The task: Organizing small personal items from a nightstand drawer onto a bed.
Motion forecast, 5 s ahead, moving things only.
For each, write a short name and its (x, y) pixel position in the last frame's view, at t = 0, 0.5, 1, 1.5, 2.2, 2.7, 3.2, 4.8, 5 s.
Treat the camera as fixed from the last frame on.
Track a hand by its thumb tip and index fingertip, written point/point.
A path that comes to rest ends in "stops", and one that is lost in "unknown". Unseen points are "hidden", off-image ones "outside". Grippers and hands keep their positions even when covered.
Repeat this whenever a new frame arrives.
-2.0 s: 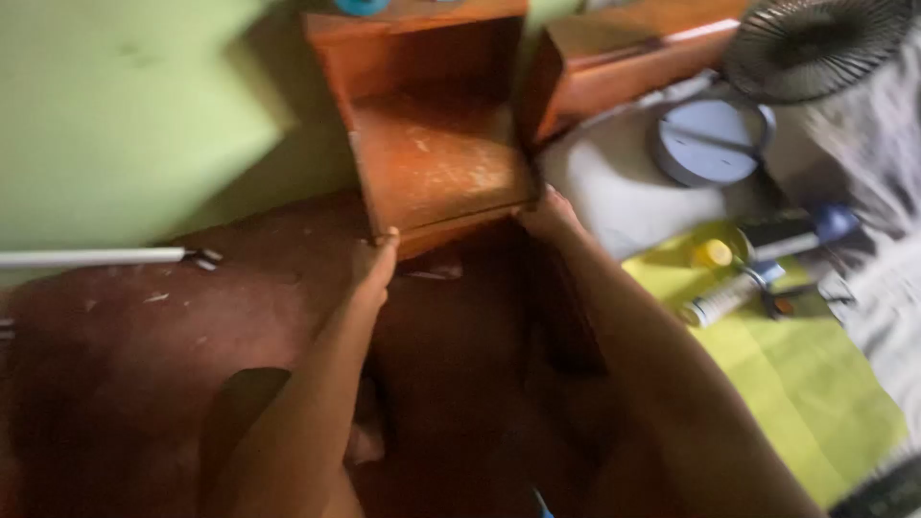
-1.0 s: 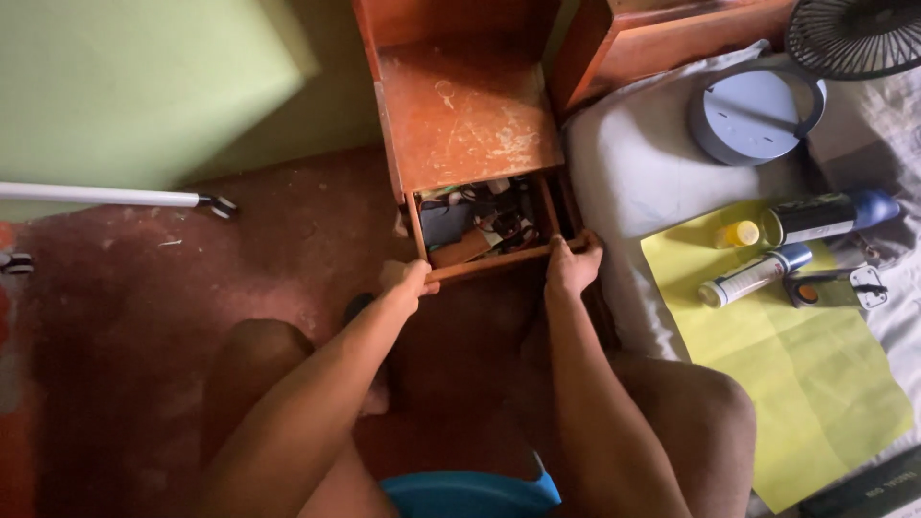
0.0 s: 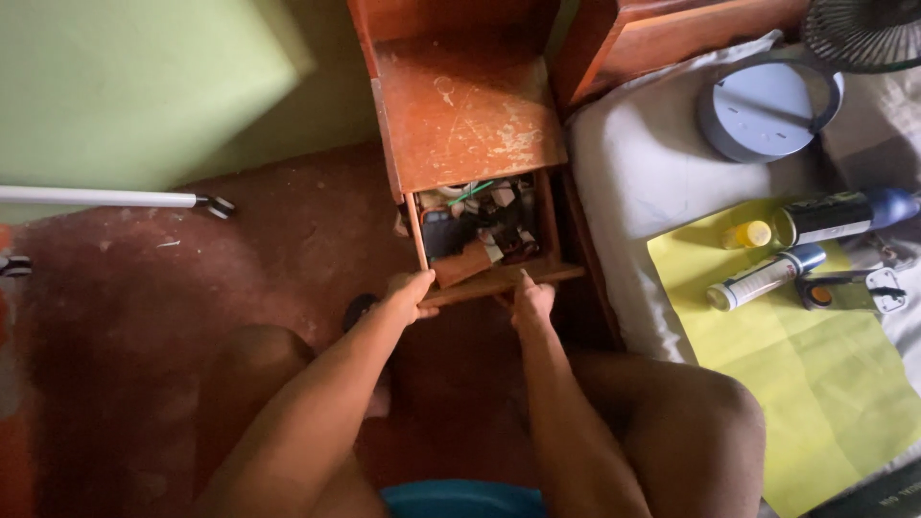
wooden drawer: (486, 237) (489, 271) (502, 267) (477, 159) (473, 139) (472, 130) (472, 139) (467, 150) (467, 150)
roll of clear tape: (458, 191) (458, 191) (458, 191) (458, 191) (458, 191) (434, 65) (408, 60) hidden hidden
left hand: (433, 272)/(415, 278) (445, 345)/(438, 344) (456, 350)/(438, 356) (421, 224)/(405, 235) (436, 212)/(411, 207) (408, 181)/(397, 186) (406, 186)/(397, 192) (470, 491)/(470, 485) (462, 443)/(458, 436)
right hand: (524, 268)/(518, 275) (533, 313)/(558, 331) (568, 331)/(574, 340) (535, 205)/(566, 222) (534, 175)/(550, 192) (429, 117)/(429, 104) (424, 46)/(417, 46) (633, 60)/(636, 28) (592, 158)/(596, 150)

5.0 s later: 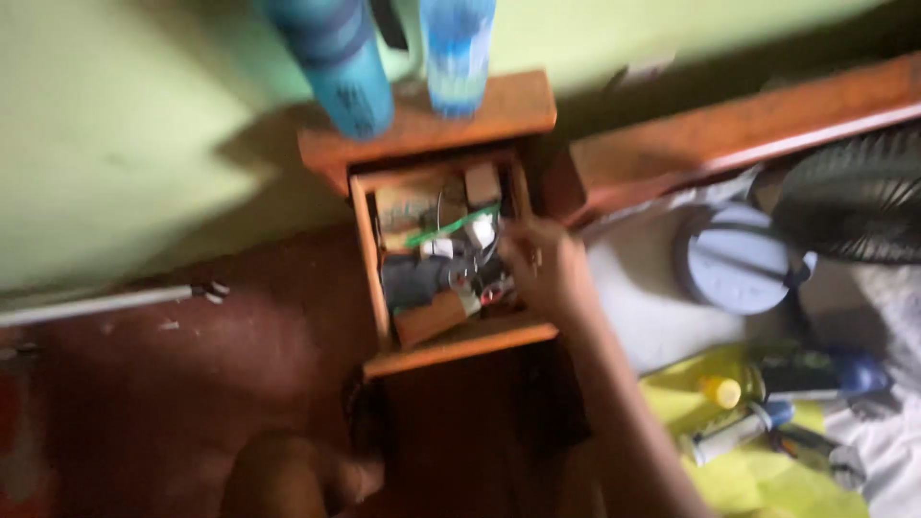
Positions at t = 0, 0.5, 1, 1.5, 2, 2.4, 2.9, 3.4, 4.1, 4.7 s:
pink wide-tooth comb: (493, 235) (495, 243) (488, 226) (492, 240) (495, 225) (518, 236) (729, 405) (726, 389) (737, 393) (737, 393)
left hand: outside (438, 444)/(427, 440) (456, 427)/(462, 412) (436, 325)/(443, 321) (427, 241)/(430, 249) (434, 247)/(438, 252) (455, 257)/(461, 261) (435, 242)/(444, 246) (418, 230)/(427, 231) (424, 231)/(431, 234)
right hand: (501, 251)/(505, 243) (482, 252)/(491, 250) (489, 246)/(505, 233) (501, 268)/(512, 258) (510, 253)/(511, 250) (553, 234)/(560, 234) (736, 448)/(731, 460) (736, 405)/(733, 421) (490, 223)/(484, 207) (479, 232)/(494, 208)

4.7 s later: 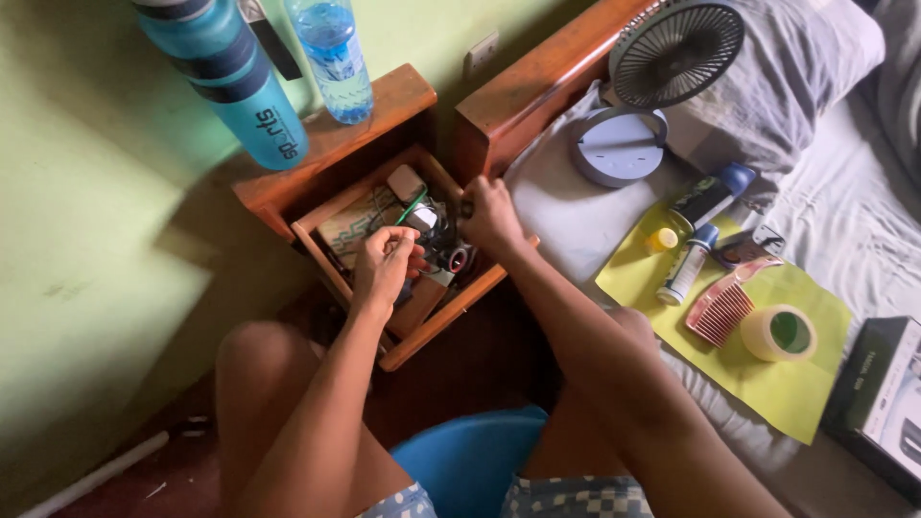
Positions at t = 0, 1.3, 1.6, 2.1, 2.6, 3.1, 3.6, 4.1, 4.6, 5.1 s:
slim black tube: (466, 209) (690, 307) (680, 292) (698, 287) stops
white charger plug: (423, 217) (423, 217) (423, 217) (423, 217) (430, 217) (432, 221) (435, 226) (381, 218) (355, 215) (464, 282)
small white plastic case: (404, 183) (404, 183) (404, 183) (404, 183) (404, 183) (404, 183) (404, 183) (405, 169) (418, 162) (522, 259)
left hand: (410, 235)/(416, 236) (432, 257)/(435, 259) (426, 258)/(429, 259) (384, 218)/(387, 215) (370, 218)/(370, 214) (371, 219)/(375, 217) (423, 213)/(419, 219) (384, 207)/(372, 210) (354, 204)/(352, 212) (479, 260)/(489, 246)
right hand: (459, 223)/(468, 196) (679, 303)/(690, 304) (672, 294)/(686, 298) (554, 226)/(556, 216) (437, 226)/(443, 205) (431, 219)/(444, 190) (446, 215)/(450, 221) (402, 182)/(416, 160) (410, 181)/(428, 150) (541, 264)/(521, 250)

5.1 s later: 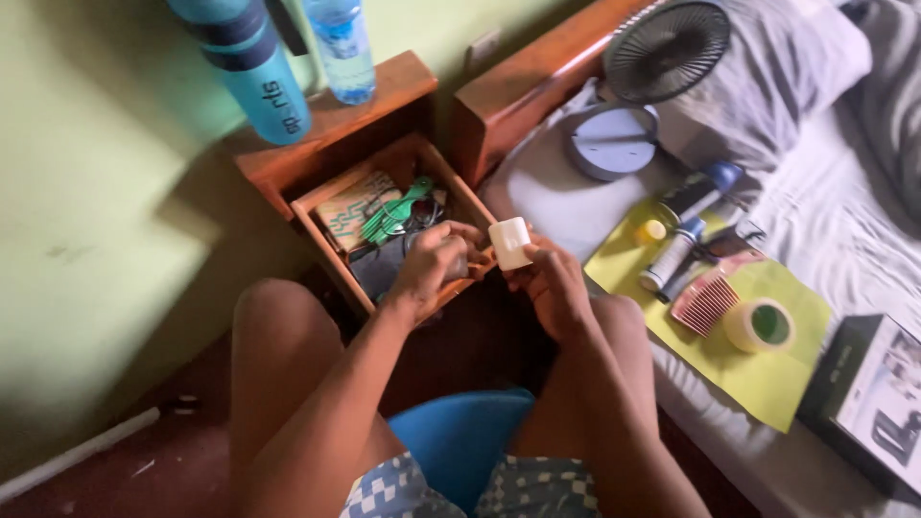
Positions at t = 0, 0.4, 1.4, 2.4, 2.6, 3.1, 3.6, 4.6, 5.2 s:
white charger plug: (455, 265) (475, 266) hidden (468, 269) (512, 247) (502, 252) (504, 260) hidden hidden
small white plastic case: (511, 243) (508, 251) (500, 252) (452, 219) (474, 239) (474, 253) (490, 259) (468, 254) (479, 267)
left hand: (469, 244)/(480, 233) (506, 259)/(499, 242) (490, 241)/(486, 260) (418, 197)/(432, 186) (458, 222)/(467, 215) (464, 240)/(476, 236) (485, 249)/(495, 239) (486, 241)/(477, 235) (481, 250)/(459, 239)
right hand: (530, 249)/(511, 237) (517, 269)/(513, 248) (523, 255)/(511, 240) (463, 277)/(467, 268) (500, 259)/(520, 224) (498, 268)/(494, 235) (525, 245)/(511, 232) (490, 258)/(486, 257) (472, 295)/(487, 239)

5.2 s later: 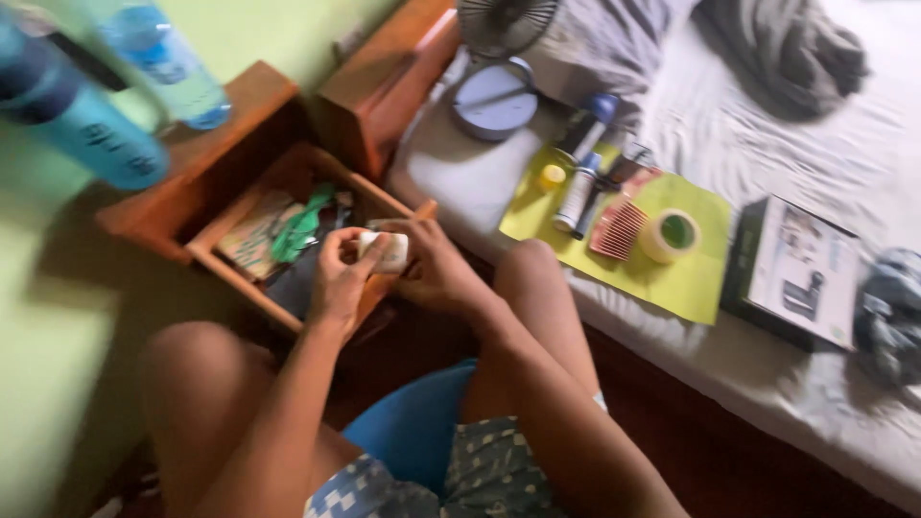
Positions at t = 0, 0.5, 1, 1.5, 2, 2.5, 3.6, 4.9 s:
small white plastic case: (383, 252) (653, 176) (679, 193) stops
scissors with red and black handles: hidden (374, 242) (374, 242) (374, 242) (389, 235) (441, 178) (700, 259) (704, 269)
flat dark gray case: (295, 285) (295, 285) (295, 285) (295, 285) (295, 285) (295, 285) (295, 285) (335, 232)
left hand: (386, 235)/(366, 230) (363, 238)/(370, 246) (266, 236)/(265, 236) (263, 233)/(267, 240) (271, 233)/(279, 238) (294, 230)/(293, 232) (273, 235)/(269, 232) (304, 213)/(316, 214)
right hand: (385, 282)/(386, 222) (627, 189)/(670, 160) (671, 206)/(689, 185) (391, 230)/(375, 211) (384, 243)/(378, 234) (473, 169)/(478, 158) (674, 267)/(704, 276) (372, 235)/(349, 230)

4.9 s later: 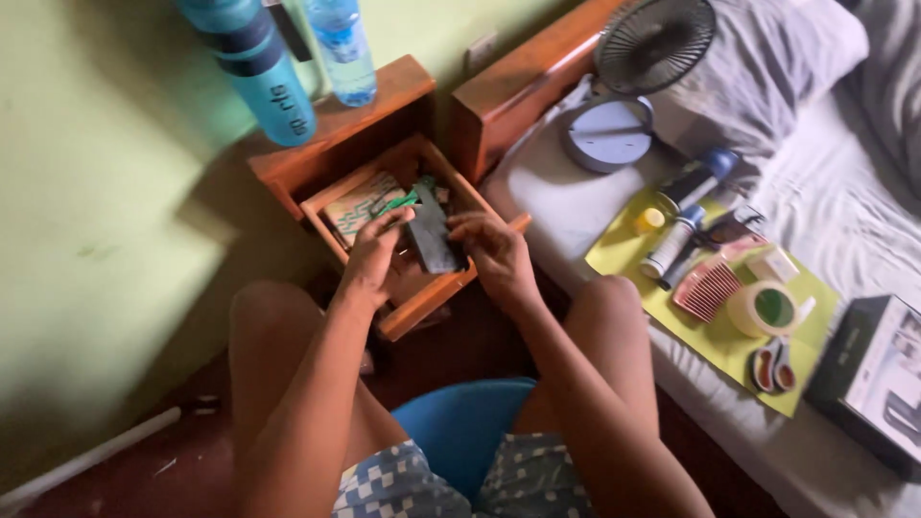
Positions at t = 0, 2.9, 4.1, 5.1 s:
small black device: hidden hidden (387, 263) (390, 199)
left hand: (405, 208)/(413, 211) (425, 201)/(424, 205) (361, 204)/(363, 204) (373, 183)/(394, 182)
right hand: (468, 244)/(449, 234) outside (413, 241)/(411, 227) (428, 209)/(429, 208)

